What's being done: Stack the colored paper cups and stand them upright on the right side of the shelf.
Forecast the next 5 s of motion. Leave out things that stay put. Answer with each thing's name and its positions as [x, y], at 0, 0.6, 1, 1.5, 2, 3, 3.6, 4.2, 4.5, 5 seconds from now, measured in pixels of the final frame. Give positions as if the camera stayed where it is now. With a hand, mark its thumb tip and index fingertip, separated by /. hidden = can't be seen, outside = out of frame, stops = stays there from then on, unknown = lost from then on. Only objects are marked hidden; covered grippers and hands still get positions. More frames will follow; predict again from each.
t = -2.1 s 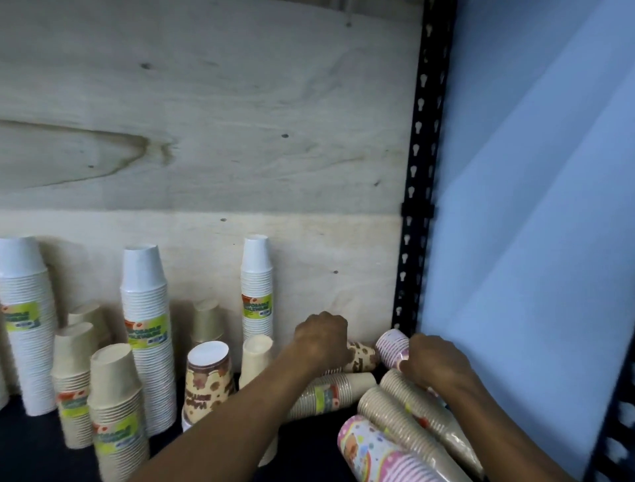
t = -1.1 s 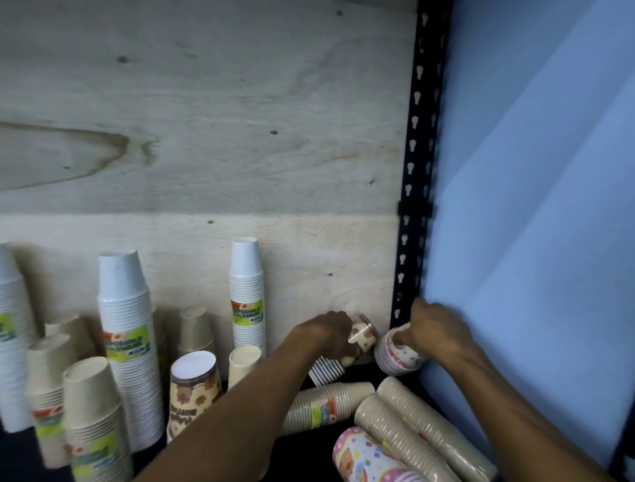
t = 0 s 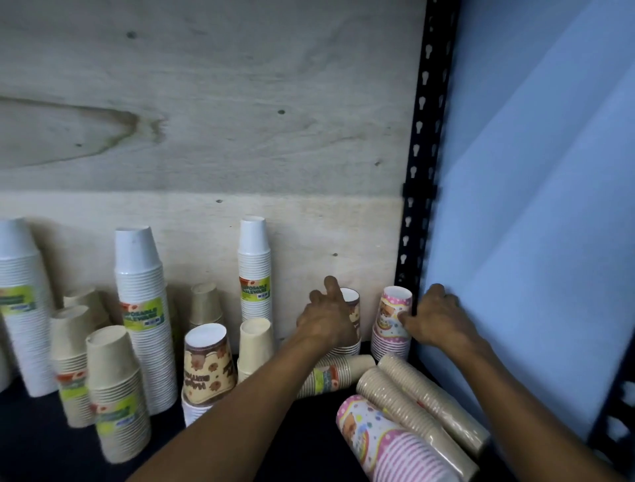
brown patterned paper cup stack: [350, 323] [352, 310] stops
beige paper cup stack: [329, 377] [339, 370] [335, 335] [338, 326] [342, 339] [345, 312] stops
beige paper cup stack: [433, 403] [431, 397] [418, 358] [410, 340] [410, 340] [413, 299] stops
pink patterned paper cup stack: [389, 445] [389, 445] [389, 445] [389, 445] [389, 445] outside [335, 386] [343, 393] [347, 393] [344, 398]
beige paper cup stack: [415, 421] [415, 421] [415, 421] [415, 421] [415, 421] [415, 422] [421, 361] [407, 366] [407, 365] [407, 372]
left hand: [354, 335]/[330, 287] [315, 390]/[322, 347] [334, 356]/[327, 309] [350, 345]/[322, 311] [363, 364]/[325, 329] [400, 437]/[347, 380] [357, 381]/[327, 307] [361, 403]/[342, 329] [368, 403]/[343, 330] [368, 383]/[337, 309]
right hand: [401, 315]/[432, 300] [460, 422]/[464, 399] [442, 354]/[449, 351] [407, 311]/[412, 285] [408, 320]/[422, 287] [406, 430]/[426, 433] [402, 335]/[437, 310] [386, 331]/[418, 307] [386, 328]/[424, 308] [388, 308]/[434, 292]

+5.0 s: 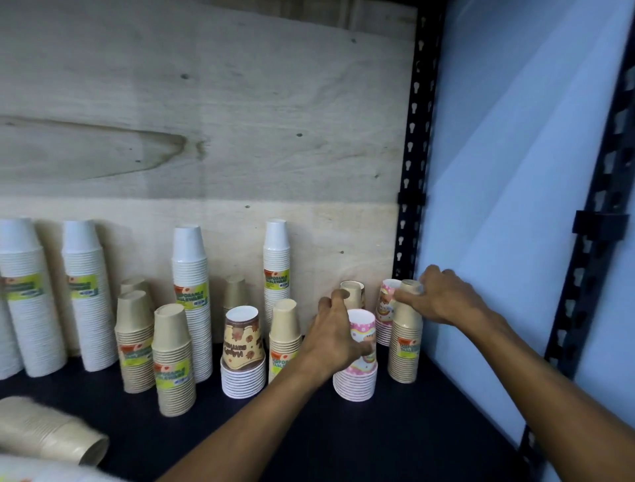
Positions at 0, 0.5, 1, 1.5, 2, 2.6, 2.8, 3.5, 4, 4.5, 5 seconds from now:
white paper cup stack: [45, 471] [45, 471] [45, 471] outside [5, 470] outside outside outside outside outside [11, 328]
beige paper cup stack: [50, 432] [50, 432] [50, 432] [51, 425] [52, 370] [53, 353] [52, 374] [64, 368] [57, 370] [83, 381] [114, 375]
left hand: [374, 347]/[348, 292] [295, 306]/[283, 276] [34, 366]/[14, 368] outside outside outside outside outside outside [10, 419]/outside [35, 399]/[8, 366]
right hand: [389, 290]/[425, 279] [312, 251]/[331, 243] [73, 307]/[98, 305] [20, 438]/[80, 412] [36, 363]/[78, 334] [23, 317]/[74, 294] [12, 343]/[68, 313] [36, 421]/[73, 376] [27, 422]/[69, 372] [57, 428]/[98, 370] [85, 420]/[126, 376]

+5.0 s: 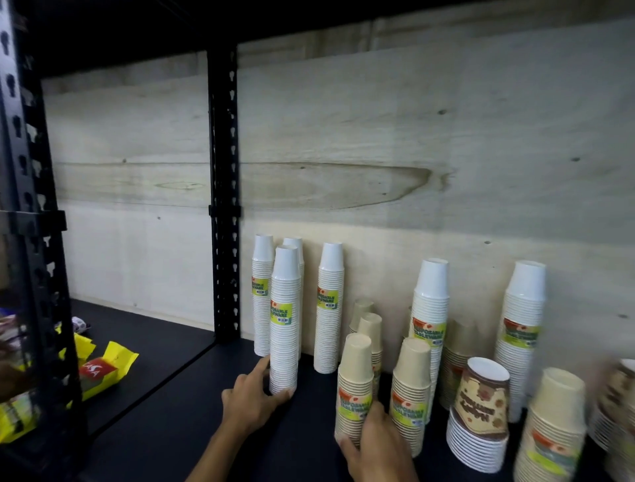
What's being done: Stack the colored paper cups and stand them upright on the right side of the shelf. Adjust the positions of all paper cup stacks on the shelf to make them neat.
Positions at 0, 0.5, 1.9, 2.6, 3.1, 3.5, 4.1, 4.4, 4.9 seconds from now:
white paper cup stack: [284, 322] [282, 317] [281, 311] stops
white paper cup stack: [430, 326] [430, 326] [430, 326] [430, 326] [430, 326] [430, 326] [430, 326] [441, 337] [454, 304]
white paper cup stack: [520, 335] [520, 335] [520, 335] [520, 335] [520, 335] [520, 335] [520, 335] [523, 338] [541, 308]
left hand: [293, 385]/[276, 350] [289, 376]/[272, 344] [288, 369]/[273, 342] [288, 371]/[273, 343] [290, 369]/[261, 346] [296, 355]/[282, 355] [458, 271]/[419, 252] [458, 300]/[418, 276] [468, 259]/[426, 238]
right hand: [337, 425]/[363, 394] [340, 419]/[366, 394] [344, 416]/[369, 392] [343, 419]/[370, 398] [347, 431]/[375, 400] [383, 421]/[402, 437] [514, 291]/[553, 286] [498, 301]/[542, 301] [525, 278]/[553, 275]

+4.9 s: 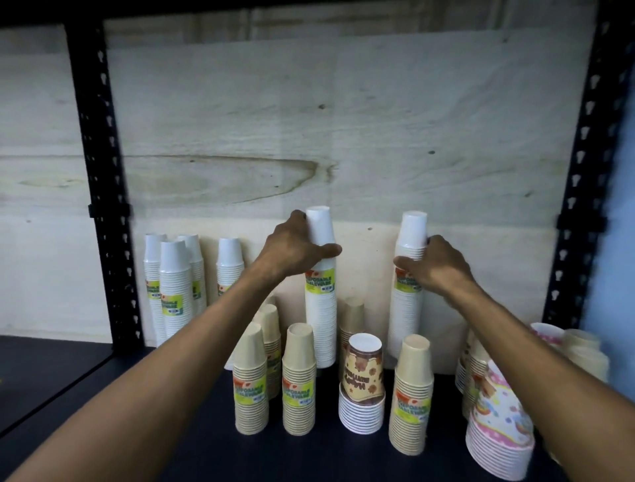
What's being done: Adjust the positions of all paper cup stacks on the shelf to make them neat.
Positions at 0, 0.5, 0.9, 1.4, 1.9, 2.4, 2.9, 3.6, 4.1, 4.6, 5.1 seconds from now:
white paper cup stack: [320, 288] [276, 203] [174, 191] [88, 256] [119, 314] [125, 311] [132, 310] [136, 305] [135, 305] [123, 301] [123, 301]
white paper cup stack: [408, 283] [373, 197] [270, 184] [180, 253] [176, 329] [168, 329] [179, 329] [178, 327] [178, 326] [170, 328] [160, 329]
left hand: [340, 245]/[308, 228] [302, 153]/[263, 126] [204, 132]/[175, 105] [115, 197]/[94, 170] [143, 275]/[126, 252] [150, 287]/[134, 257] [146, 365]/[144, 325] [155, 367]/[168, 332] [162, 373]/[163, 341] [125, 388]/[141, 351] [165, 377]/[158, 346]
right hand: [394, 259]/[419, 254] [357, 167]/[388, 155] [252, 145]/[290, 141] [158, 209]/[203, 204] [154, 294]/[202, 279] [142, 307]/[190, 288] [162, 377]/[191, 350] [157, 371]/[188, 343] [159, 381]/[188, 346] [155, 380]/[184, 349] [159, 380]/[190, 358]

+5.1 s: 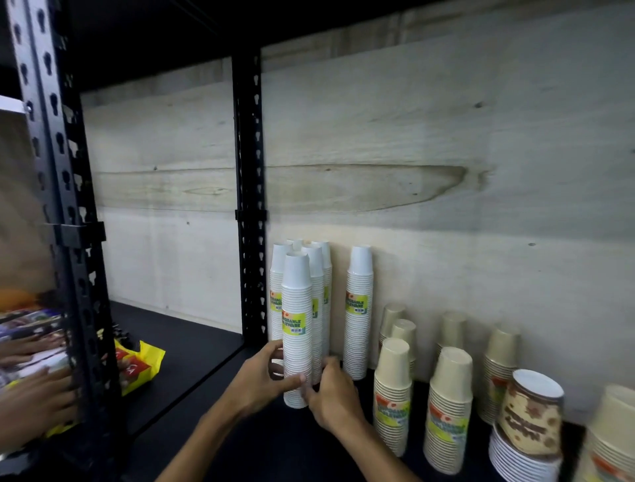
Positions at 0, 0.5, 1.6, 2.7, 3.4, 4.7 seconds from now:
white paper cup stack: [296, 330] [278, 328] [278, 316] [277, 306] [275, 309] [271, 314]
white paper cup stack: [358, 311] [357, 308] [349, 314] [306, 316] stops
left hand: [305, 378]/[295, 346] [285, 373]/[278, 342] [286, 388]/[275, 350] [282, 389]/[274, 347] [282, 386]/[271, 348] [345, 415]/[337, 394]
right hand: [298, 380]/[320, 362] [325, 370]/[358, 358] [337, 382]/[359, 370] [297, 389]/[317, 371] [296, 394]/[317, 369] [343, 462]/[346, 448]

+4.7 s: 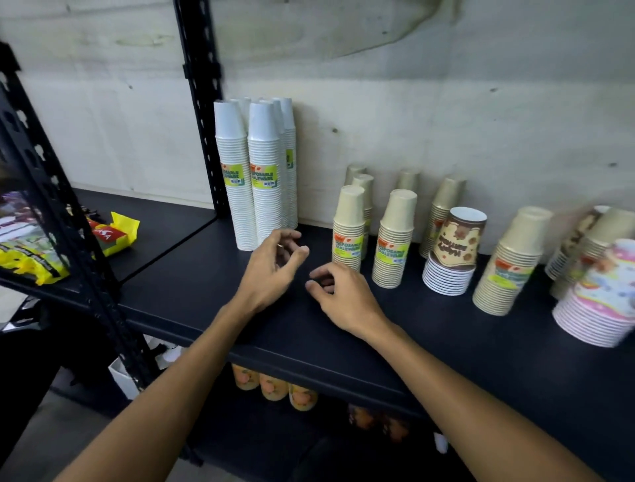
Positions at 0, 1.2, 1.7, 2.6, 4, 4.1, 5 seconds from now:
beige paper cup stack: [394, 240] [392, 235] [392, 233] [392, 233] [392, 233] [392, 233] [415, 222]
beige paper cup stack: [364, 204] [364, 204] [364, 204] [364, 204] [374, 200] [376, 200] [378, 211]
beige paper cup stack: [353, 176] [353, 176] [353, 176] [380, 173] [380, 171] [380, 171] hidden
beige paper cup stack: [408, 182] [408, 182] [408, 182] [405, 179] [423, 163] stops
beige paper cup stack: [442, 214] [442, 214] [442, 214] [442, 214] [433, 202] [439, 209] [439, 209]
left hand: [307, 248]/[301, 235] [372, 266]/[358, 234] [335, 155]/[329, 158] [385, 164]/[380, 175] [377, 171]/[368, 178] [378, 176]/[373, 178] [388, 176]/[380, 176]
right hand: [306, 283]/[309, 276] [377, 260]/[396, 240] [426, 189]/[427, 187] [400, 186]/[401, 170] [416, 159]/[427, 163] [404, 177]/[411, 181] [419, 191]/[421, 186]

